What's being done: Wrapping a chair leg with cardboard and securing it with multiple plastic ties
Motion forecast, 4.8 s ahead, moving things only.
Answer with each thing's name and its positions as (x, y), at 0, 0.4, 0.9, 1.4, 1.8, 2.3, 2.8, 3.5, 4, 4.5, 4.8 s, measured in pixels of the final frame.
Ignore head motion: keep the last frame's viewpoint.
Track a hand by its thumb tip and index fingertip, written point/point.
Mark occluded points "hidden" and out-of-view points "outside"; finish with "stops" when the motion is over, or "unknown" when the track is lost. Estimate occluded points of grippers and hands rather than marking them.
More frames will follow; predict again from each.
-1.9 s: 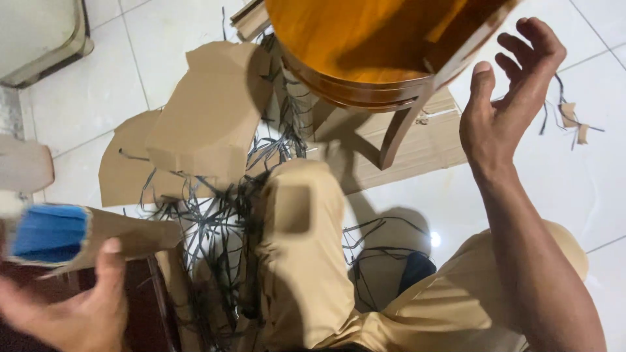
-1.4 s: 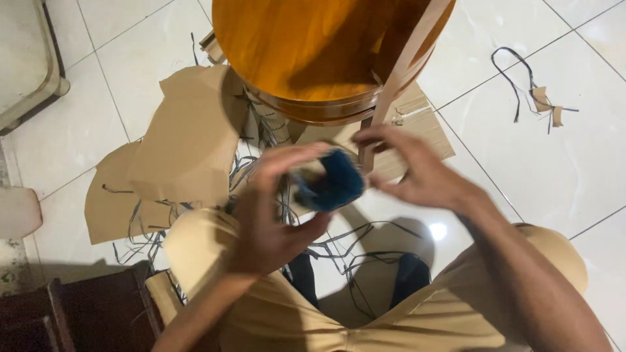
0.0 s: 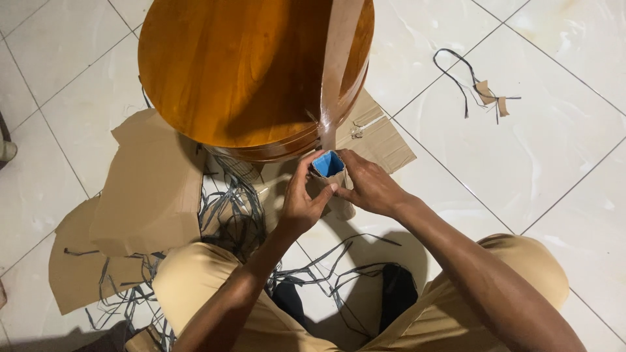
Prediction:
cardboard sleeve with blue lining: (332, 180) (344, 199) (334, 208) (327, 198) (327, 185) (326, 168) (325, 165) (328, 160) (328, 158) (330, 160) (330, 165)
left hand: (339, 184)/(327, 150) (335, 183)/(324, 152) (332, 184)/(330, 159) (327, 180)/(319, 173) (313, 170)/(306, 167) (306, 160)/(297, 158) (308, 170)/(284, 156) (326, 156)/(306, 142) (314, 156)/(323, 158) (329, 153)/(330, 151) (325, 150)/(324, 144)
right hand: (331, 189)/(337, 160) (329, 192)/(348, 161) (332, 193)/(335, 168) (339, 186)/(337, 169) (352, 179)/(360, 162) (344, 144)/(354, 132) (334, 138)/(349, 121) (333, 139)/(358, 100) (330, 150)/(337, 128) (324, 153)/(333, 134) (313, 154)/(337, 122)

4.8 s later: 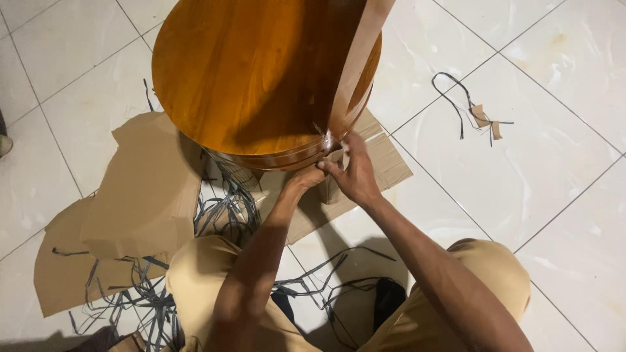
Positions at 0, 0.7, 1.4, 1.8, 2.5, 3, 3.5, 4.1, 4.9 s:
cardboard sleeve with blue lining: (332, 176) (329, 173) (329, 168) (331, 161) (327, 165) (323, 161) (315, 149) (296, 162) (304, 158)
left hand: (326, 161)/(324, 155) (342, 173)/(334, 170) (332, 166)/(331, 163) (336, 180)/(325, 170) (328, 166)/(324, 164) (307, 164)/(316, 168) (315, 168)/(323, 165) (299, 157)/(311, 156) (284, 152)/(297, 150)
right hand: (318, 164)/(344, 134) (314, 159)/(332, 141) (317, 163)/(339, 152) (319, 162)/(339, 149) (316, 167)/(331, 153) (313, 171)/(332, 157) (311, 163)/(331, 135) (301, 170)/(317, 158) (316, 162)/(323, 155)

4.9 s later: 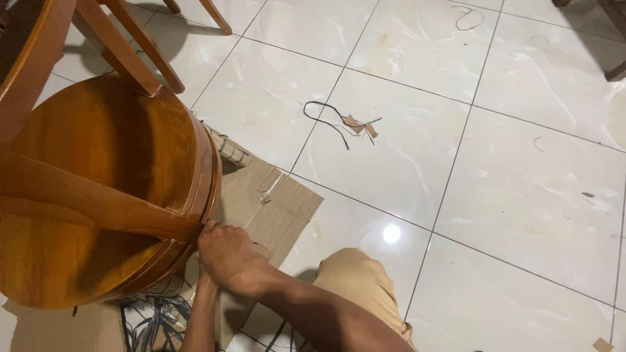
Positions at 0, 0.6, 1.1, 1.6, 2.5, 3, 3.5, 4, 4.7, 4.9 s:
cardboard sleeve with blue lining: (207, 242) (211, 237) (212, 238) (214, 239) (215, 239) (215, 239) (219, 240) stops
left hand: (198, 239)/(213, 230) (185, 242)/(199, 235) (185, 274)/(197, 269) (188, 286)/(197, 284) (202, 285)/(207, 292) (225, 247)/(228, 258) (231, 246)/(236, 259) (241, 244)/(245, 250) (245, 247)/(249, 246) (245, 246)/(250, 243)
right hand: (209, 247)/(217, 235) (207, 253)/(216, 227) (208, 255)/(218, 231) (215, 254)/(219, 229) (214, 253)/(218, 232) (214, 254)/(218, 234) (220, 255)/(222, 237) stops

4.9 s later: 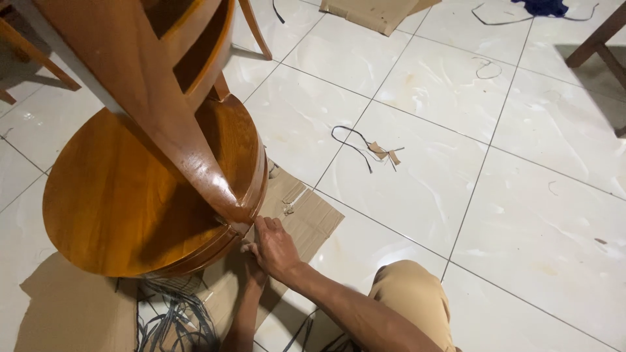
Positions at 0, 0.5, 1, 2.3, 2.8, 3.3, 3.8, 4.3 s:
right hand: (252, 247)/(257, 230) (254, 245)/(256, 224) (256, 235)/(258, 220) (252, 239)/(258, 217) (254, 239)/(259, 218) (254, 238)/(260, 218) (247, 242)/(257, 219) (248, 241)/(264, 224)

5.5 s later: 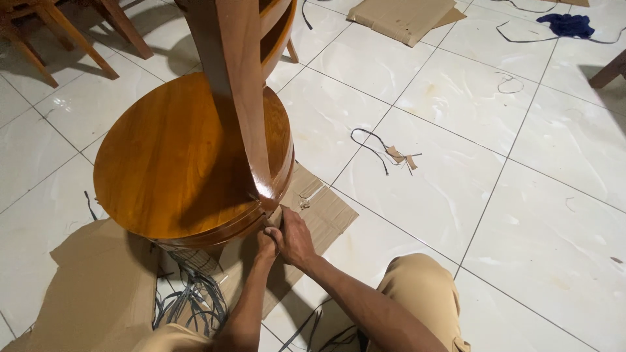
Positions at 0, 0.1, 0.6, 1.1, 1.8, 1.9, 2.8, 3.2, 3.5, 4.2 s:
left hand: (274, 231)/(280, 236) (275, 230)/(281, 237) (272, 235)/(278, 240) (275, 235)/(276, 243) (264, 229)/(270, 234) (264, 230)/(270, 233) (255, 226)/(269, 226) (262, 231)/(272, 234) (271, 223)/(278, 226) (278, 239)/(271, 238)
right hand: (264, 229)/(277, 207) (265, 230)/(276, 208) (268, 231)/(280, 210) (267, 230)/(278, 210) (264, 233)/(276, 213) (267, 233)/(277, 215) (262, 233)/(276, 215) (269, 231)/(281, 209) (270, 230)/(286, 207) (259, 247)/(264, 214)

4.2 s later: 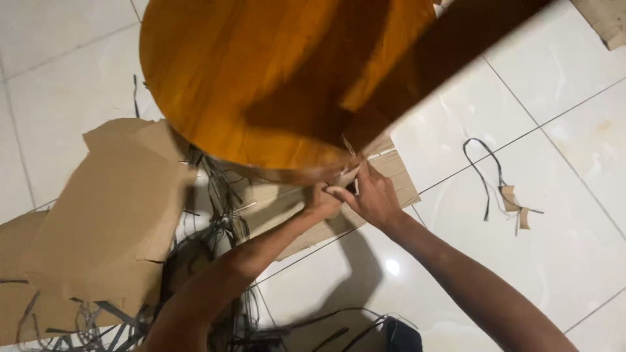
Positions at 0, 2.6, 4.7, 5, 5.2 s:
cardboard sleeve with blue lining: (342, 182) (345, 200) hidden (336, 184) (336, 183)
bunch of black plastic ties: (201, 269) (138, 321) (144, 307) (138, 292) (137, 284)
left hand: (338, 200)/(331, 195) (54, 290)/(61, 278) (86, 301)/(77, 303) (74, 266)/(72, 261) (72, 242)/(72, 239)
right hand: (331, 194)/(354, 168) (366, 181)/(368, 182) unknown

